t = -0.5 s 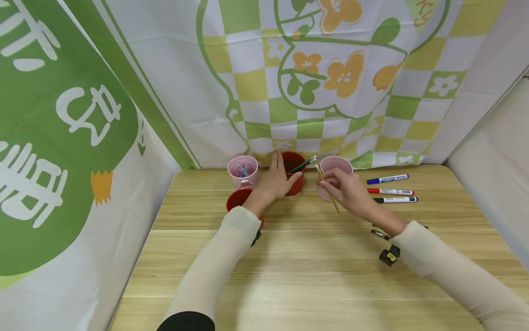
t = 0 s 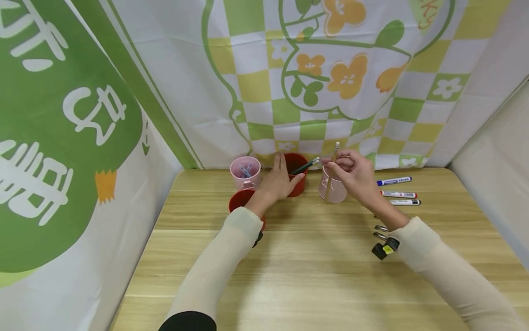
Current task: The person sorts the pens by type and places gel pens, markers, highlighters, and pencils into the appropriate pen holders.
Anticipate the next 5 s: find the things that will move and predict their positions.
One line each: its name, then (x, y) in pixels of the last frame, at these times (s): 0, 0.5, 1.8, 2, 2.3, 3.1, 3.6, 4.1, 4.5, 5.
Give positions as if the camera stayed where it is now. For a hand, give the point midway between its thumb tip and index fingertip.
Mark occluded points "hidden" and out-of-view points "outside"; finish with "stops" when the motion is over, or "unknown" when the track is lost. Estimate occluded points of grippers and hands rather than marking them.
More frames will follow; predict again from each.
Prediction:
thin yellow paintbrush: (331, 170) (332, 149) (313, 161) (305, 166) stops
left hand: (284, 163) (284, 163) (284, 163) (284, 163) (284, 163) (286, 161) (294, 156) (313, 157) (330, 159) (345, 166)
right hand: (322, 162) (327, 138) (312, 153) (312, 153) (315, 153) (332, 153) (342, 164) (350, 183) (358, 198) (364, 213)

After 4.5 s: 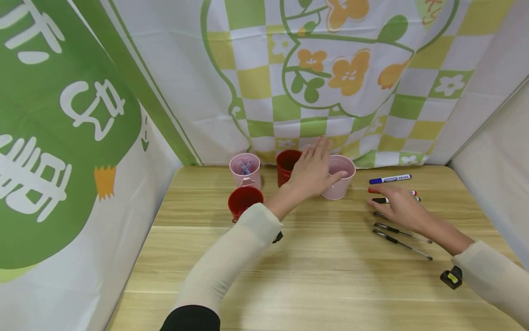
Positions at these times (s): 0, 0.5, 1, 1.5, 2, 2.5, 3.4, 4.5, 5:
black gel pen: (402, 245) (402, 245) (402, 245) (402, 245) (402, 245) (398, 241) (395, 241) (393, 218) (392, 194)
left hand: (330, 157) (345, 163) (342, 165) (339, 164) (335, 164) (330, 163) stops
right hand: (358, 195) (364, 211) (369, 222) (369, 232) (372, 238) (373, 238) (372, 237) (374, 207) (382, 183)

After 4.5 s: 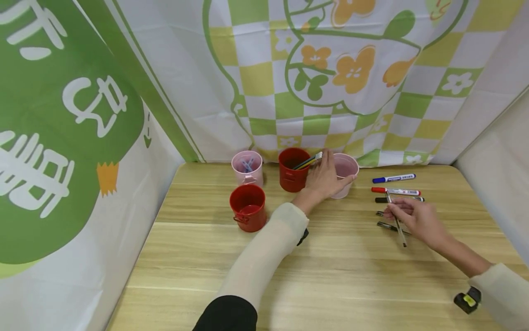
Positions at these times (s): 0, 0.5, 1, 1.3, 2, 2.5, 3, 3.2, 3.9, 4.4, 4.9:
black gel pen: (396, 219) (396, 194) (392, 170) (389, 158) (380, 150) (369, 154) (355, 162) (349, 167) stops
right hand: (377, 206) (385, 182) (384, 161) (381, 152) (373, 143) (364, 147) (356, 151) (355, 152) (359, 155) (365, 162) (367, 174)

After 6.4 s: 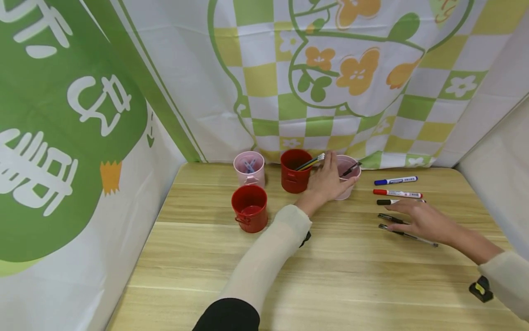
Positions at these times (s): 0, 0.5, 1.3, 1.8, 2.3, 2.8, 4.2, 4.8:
black gel pen: (407, 235) (407, 235) (401, 233) (400, 231) (397, 231) (393, 229) (396, 211) (396, 186)
right hand: (376, 216) (378, 225) (379, 229) (380, 229) (380, 229) (378, 224) (381, 195) (389, 177)

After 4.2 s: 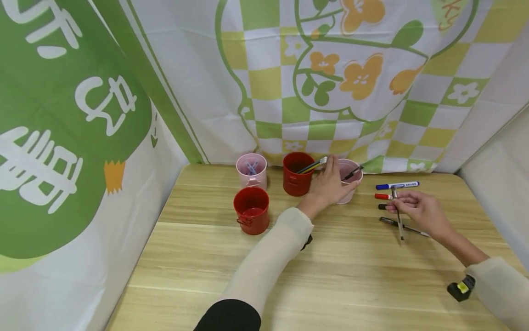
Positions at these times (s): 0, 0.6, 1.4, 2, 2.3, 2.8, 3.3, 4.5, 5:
black gel pen: (398, 215) (399, 190) (401, 170) (397, 160) (391, 160) (381, 161) (370, 164) (355, 175) (355, 175)
right hand: (383, 199) (391, 181) (394, 163) (391, 155) (385, 153) (376, 154) (365, 160) (367, 166) (365, 172)

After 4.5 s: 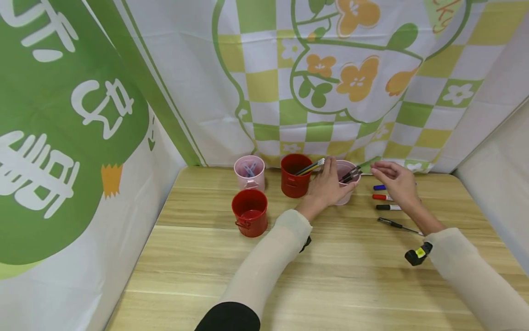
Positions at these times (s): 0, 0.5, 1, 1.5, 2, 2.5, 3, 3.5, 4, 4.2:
right hand: (364, 167) (363, 173) (367, 185) (369, 196) (372, 207) (374, 216) stops

